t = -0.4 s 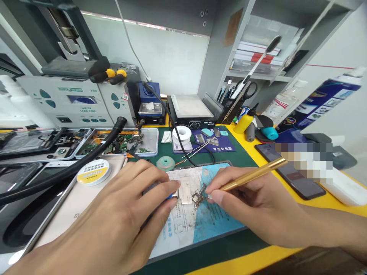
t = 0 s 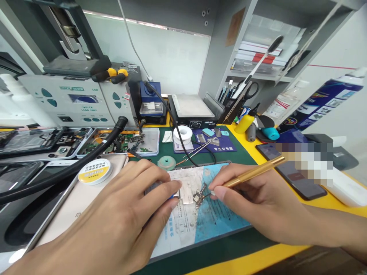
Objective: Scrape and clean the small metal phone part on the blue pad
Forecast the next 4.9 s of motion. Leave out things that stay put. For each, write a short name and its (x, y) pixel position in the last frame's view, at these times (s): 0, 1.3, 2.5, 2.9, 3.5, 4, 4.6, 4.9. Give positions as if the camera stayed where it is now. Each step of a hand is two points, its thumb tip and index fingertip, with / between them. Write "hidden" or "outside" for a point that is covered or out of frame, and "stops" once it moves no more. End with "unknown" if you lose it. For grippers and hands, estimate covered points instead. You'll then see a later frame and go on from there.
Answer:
gold-handled precision knife: (244, 177) (240, 176) (238, 175) (240, 179) (239, 177) (237, 175) stops
right hand: (212, 189)/(214, 196) (206, 194)/(208, 201) (208, 187)/(211, 194) (207, 192)/(206, 199) (209, 188)/(213, 195) (207, 186)/(212, 193) (205, 191)/(208, 197) (206, 192)/(209, 197)

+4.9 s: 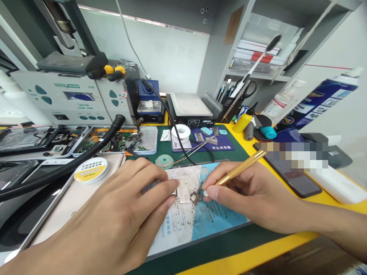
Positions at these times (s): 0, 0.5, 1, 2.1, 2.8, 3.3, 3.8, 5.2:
gold-handled precision knife: (233, 173) (237, 166) (238, 164) (239, 164) (238, 164) stops
right hand: (203, 190)/(206, 195) (204, 185)/(210, 194) (202, 187)/(211, 192) (202, 190)/(212, 190) (201, 190)/(214, 192) stops

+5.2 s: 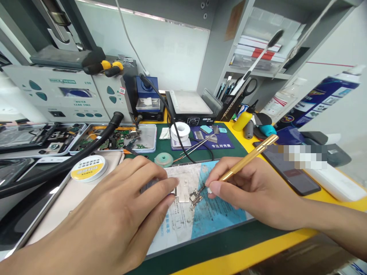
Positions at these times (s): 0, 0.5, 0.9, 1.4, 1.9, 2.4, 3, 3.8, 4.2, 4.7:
gold-handled precision knife: (240, 165) (240, 165) (240, 165) (240, 166) (240, 166) (240, 167) (240, 167) (235, 175) stops
right hand: (206, 184)/(214, 191) (205, 188)/(214, 192) (204, 187)/(212, 193) (204, 187)/(213, 194) (204, 188)/(211, 193) (205, 187)/(211, 194) (205, 187)/(212, 194) (204, 193)/(207, 199) (202, 196)/(202, 199) (202, 190)/(203, 197)

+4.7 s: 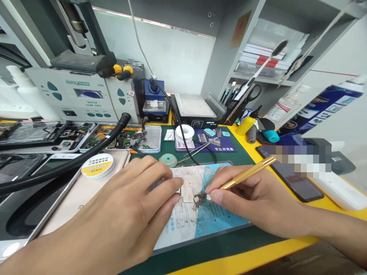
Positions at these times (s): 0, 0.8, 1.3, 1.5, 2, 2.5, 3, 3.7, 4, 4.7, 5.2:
gold-handled precision knife: (240, 178) (239, 175) (241, 172) (243, 171) (241, 172) (238, 177) stops
right hand: (206, 191)/(206, 198) (207, 197)/(217, 194) (207, 199)/(217, 194) (205, 196)/(217, 192) (205, 194)/(216, 193) (205, 194)/(211, 197) (206, 193)/(206, 198) (207, 190)/(215, 194) (207, 188)/(215, 194) (205, 195)/(214, 195) (207, 190)/(210, 197)

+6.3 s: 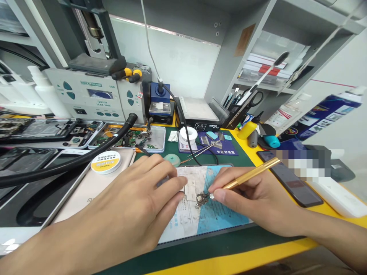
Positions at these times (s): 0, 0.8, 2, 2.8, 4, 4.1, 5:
right hand: (210, 192)/(210, 198) (210, 191)/(211, 198) (210, 186)/(217, 194) (210, 190)/(216, 196) (210, 193)/(211, 198) (210, 194)/(210, 199) (213, 187)/(216, 196)

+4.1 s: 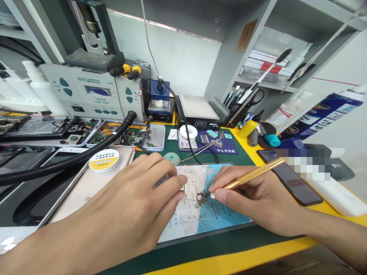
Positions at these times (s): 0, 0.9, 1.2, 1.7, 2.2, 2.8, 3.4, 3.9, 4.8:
right hand: (210, 193)/(211, 198) (213, 186)/(216, 195) (213, 186)/(217, 196) (211, 187)/(215, 195) (210, 190)/(211, 196) (212, 193)/(210, 197) (212, 192)/(211, 197) (212, 188)/(216, 196) (213, 184)/(218, 194)

